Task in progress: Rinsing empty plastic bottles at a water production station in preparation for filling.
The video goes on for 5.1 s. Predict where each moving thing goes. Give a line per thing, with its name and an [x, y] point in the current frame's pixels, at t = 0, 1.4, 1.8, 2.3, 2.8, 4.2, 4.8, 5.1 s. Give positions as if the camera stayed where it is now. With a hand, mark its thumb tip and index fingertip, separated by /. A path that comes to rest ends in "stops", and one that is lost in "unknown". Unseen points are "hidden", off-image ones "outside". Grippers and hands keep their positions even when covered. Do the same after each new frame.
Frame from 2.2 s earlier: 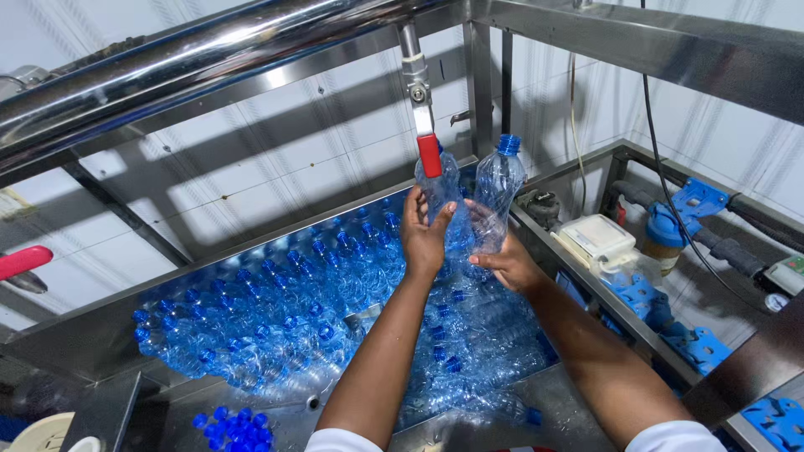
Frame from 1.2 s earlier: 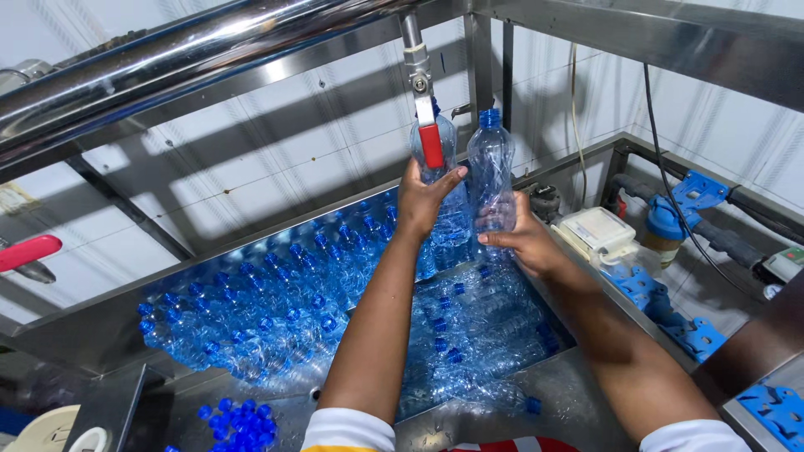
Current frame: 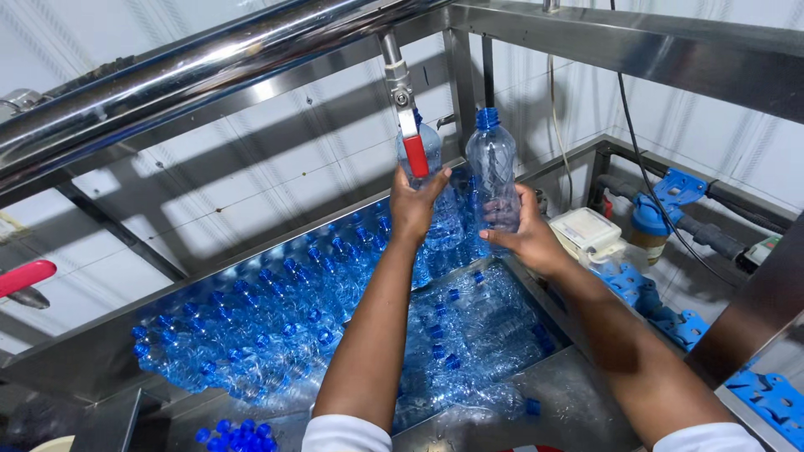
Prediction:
clear blue plastic bottle: [427, 182] [422, 178] [419, 178] [348, 328] [311, 370] [304, 364] stops
clear blue plastic bottle: [494, 178] [469, 176] [484, 167] [433, 178] [448, 168] [436, 171] stops
clear blue plastic bottle: hidden hidden hidden hidden hidden hidden [483, 384] [494, 242]
left hand: [455, 167]/[430, 160] [440, 167]/[423, 163] [448, 177]/[423, 166] [375, 333]/[347, 324] [348, 365]/[320, 354] [463, 180]/[435, 169] stops
right hand: [481, 236]/[508, 190] [465, 226]/[489, 183] [484, 211]/[508, 165] [413, 211]/[435, 176] [418, 213]/[453, 172] [428, 331]/[429, 299] [441, 365]/[433, 339] [492, 236]/[509, 217]

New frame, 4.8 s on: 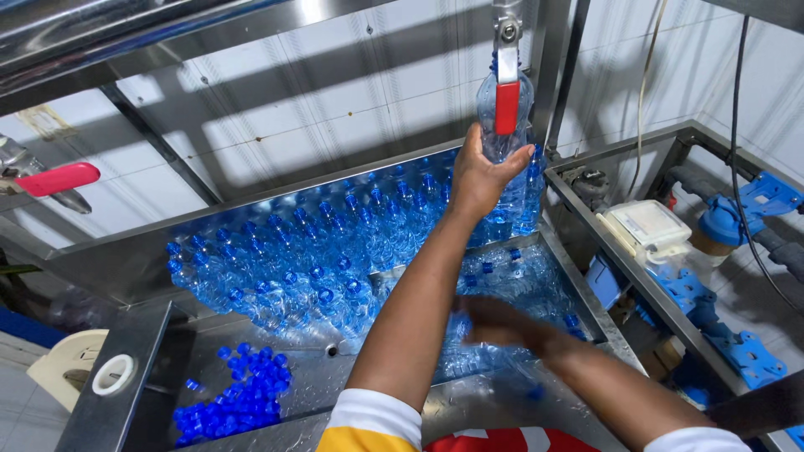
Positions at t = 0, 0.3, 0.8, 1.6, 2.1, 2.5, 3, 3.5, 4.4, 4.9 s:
clear blue plastic bottle: [505, 132] [504, 134] [501, 136] [499, 139] [500, 139] [500, 139] [500, 139] [498, 138] [437, 245] [323, 328]
clear blue plastic bottle: [502, 364] [545, 222] [558, 129] [553, 138] [552, 141] [551, 140] [551, 141] [547, 143] [521, 146] [516, 132]
left hand: [532, 147]/[501, 132] [530, 150]/[498, 135] [522, 150]/[492, 138] [527, 144]/[497, 130] [528, 144]/[497, 127] [523, 147]/[494, 129] [528, 145]/[497, 128] [529, 145]/[495, 126] [464, 267]/[440, 251] [310, 326]/[314, 327]
right hand: [463, 338]/[458, 311] [545, 215]/[568, 197] [544, 203]/[549, 178] [535, 189]/[574, 140] [536, 188]/[554, 150] [521, 193]/[550, 155] [519, 194]/[548, 157] [519, 198]/[548, 159] [500, 185]/[537, 141] [482, 174]/[520, 146]

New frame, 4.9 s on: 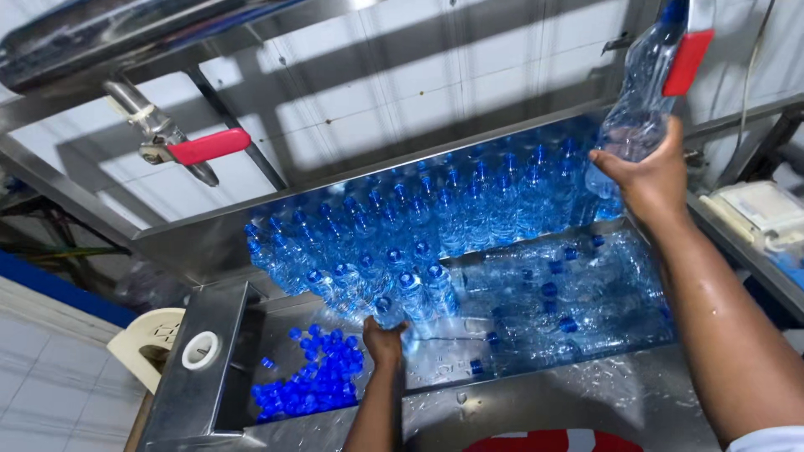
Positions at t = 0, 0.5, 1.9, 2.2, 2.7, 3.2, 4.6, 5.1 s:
clear blue plastic bottle: [387, 315] [384, 299] [378, 307] stops
clear blue plastic bottle: [638, 103] [644, 108] [656, 98] [668, 98] [660, 104] [635, 107] stops
clear blue plastic bottle: hidden hidden hidden hidden [590, 334] [681, 320] [690, 113] [680, 110]
left hand: [373, 313]/[377, 313] [378, 294]/[378, 288] [693, 115]/[614, 93] [709, 111]/[634, 92] [690, 125]/[624, 105] [668, 120]/[611, 89] [665, 123]/[612, 94] [666, 122]/[615, 95]
right hand: [591, 152]/[640, 120] [599, 159]/[652, 116] [516, 356]/[508, 339] [511, 359]/[496, 330] [567, 342]/[569, 292] [644, 340]/[696, 311] [640, 169]/[684, 120] [642, 169]/[678, 122]

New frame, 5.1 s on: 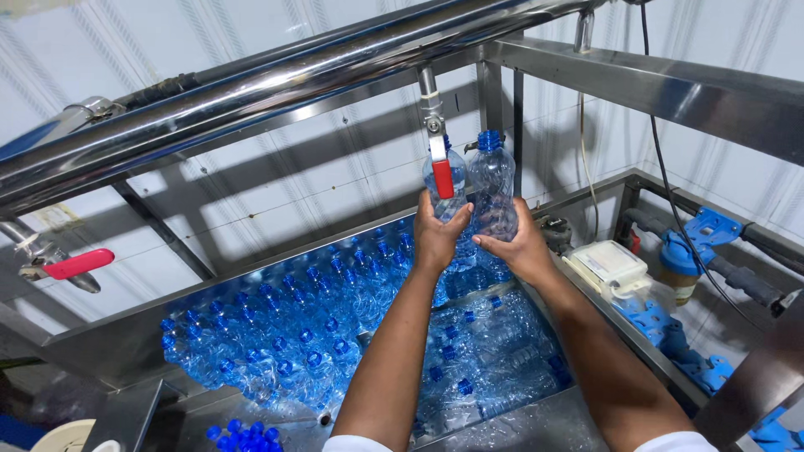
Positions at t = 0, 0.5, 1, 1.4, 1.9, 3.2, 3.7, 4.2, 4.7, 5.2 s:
clear blue plastic bottle: [447, 198] [447, 200] [445, 201] [441, 224] [321, 394] [264, 398] stops
clear blue plastic bottle: [491, 195] [488, 197] [491, 198] [492, 200] [462, 199] [473, 199] [467, 197] [450, 208] [448, 202] [447, 200]
clear blue plastic bottle: hidden hidden hidden hidden hidden hidden [392, 361] [410, 260] [496, 225] [510, 208]
pile of blue bottle caps: [245, 438] [245, 438] [245, 438] [245, 438] [245, 438] outside outside stops
left hand: [475, 204]/[446, 187] [474, 204]/[446, 189] [474, 205]/[447, 190] [470, 242]/[446, 225] [344, 399]/[328, 391] [273, 438]/[255, 424] [411, 405]/[409, 373] [429, 286]/[406, 256] [477, 221]/[413, 201] [475, 210]/[452, 200]
right hand: [473, 239]/[497, 203] [472, 243]/[499, 200] [486, 243]/[513, 198] [502, 239]/[516, 194] [435, 238]/[472, 208] [452, 231]/[484, 206] [444, 234]/[481, 201] [435, 243]/[464, 208] [492, 264]/[484, 251] [498, 239]/[506, 215]

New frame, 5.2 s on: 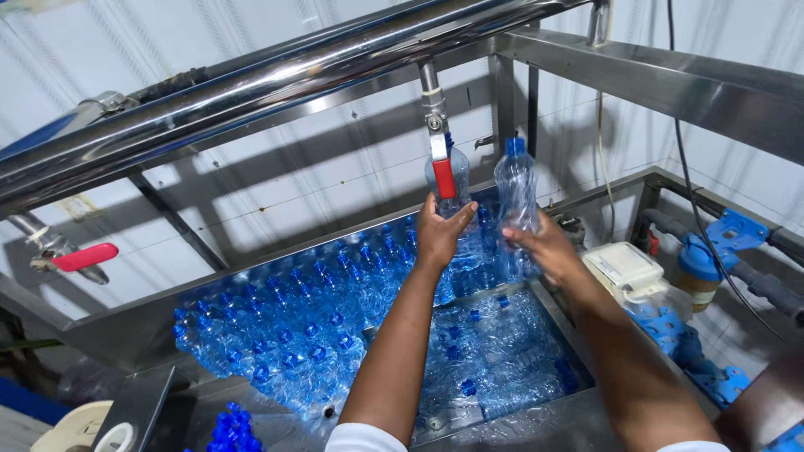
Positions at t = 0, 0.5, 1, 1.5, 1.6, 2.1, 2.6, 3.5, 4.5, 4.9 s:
clear blue plastic bottle: [451, 196] [450, 194] [447, 192] [448, 194] [448, 194] [447, 194] [448, 195] [429, 280] [260, 390] [249, 392]
clear blue plastic bottle: [516, 205] [502, 195] [491, 190] [491, 192] [491, 193] [492, 194] [491, 198] [483, 205] [488, 200] [478, 206]
left hand: [479, 207]/[456, 196] [471, 208]/[452, 200] [470, 204]/[451, 198] [474, 207]/[455, 200] [471, 207]/[452, 199] [478, 207]/[457, 197] [477, 207]/[455, 197] [460, 294]/[438, 279] [290, 388]/[272, 384] [245, 408]/[226, 406]
right hand: [502, 237]/[512, 212] [482, 240]/[498, 197] [468, 229]/[496, 194] [467, 236]/[494, 198] [467, 238]/[495, 200] [471, 241]/[499, 202] [465, 245]/[495, 204] [475, 240]/[500, 198] [467, 226]/[494, 201] [455, 232]/[484, 202]

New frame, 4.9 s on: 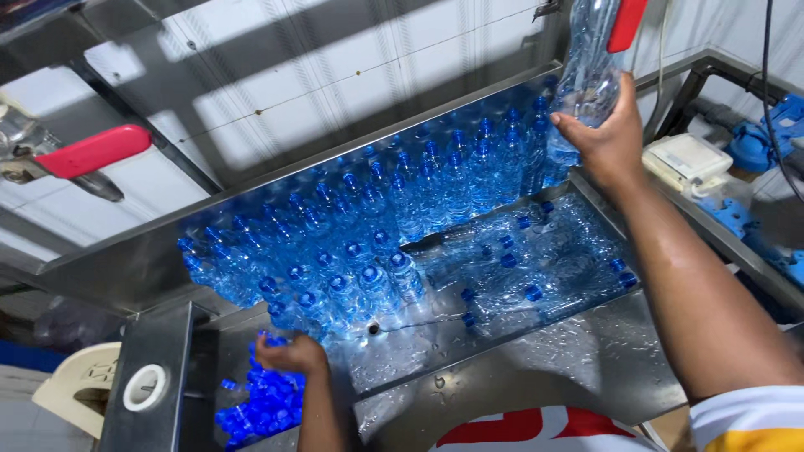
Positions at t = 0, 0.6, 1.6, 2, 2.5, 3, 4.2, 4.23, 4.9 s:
clear blue plastic bottle: [587, 78] [577, 61] [570, 72] [568, 63] [571, 72] [570, 68] [570, 77] [571, 75] [564, 63]
clear blue plastic bottle: hidden hidden [572, 255] [687, 253] [668, 258] [690, 260] [699, 259] [699, 259] hidden
clear blue plastic bottle: hidden hidden hidden hidden hidden hidden [545, 256] [546, 248] [658, 71]
left hand: [280, 334]/[261, 335] [584, 116]/[521, 76] [604, 84]/[567, 70] [608, 84]/[575, 69] [607, 82]/[571, 69] [606, 87]/[571, 73] [602, 95]/[570, 78] [603, 95]/[571, 78] [595, 90]/[557, 73]
right hand: [551, 116]/[594, 74] [556, 122]/[591, 74] [556, 271]/[552, 242] [669, 263]/[695, 228] [648, 276]/[679, 254] [659, 276]/[703, 260] [560, 281]/[547, 235] [559, 269]/[551, 224] [673, 152]/[665, 90]

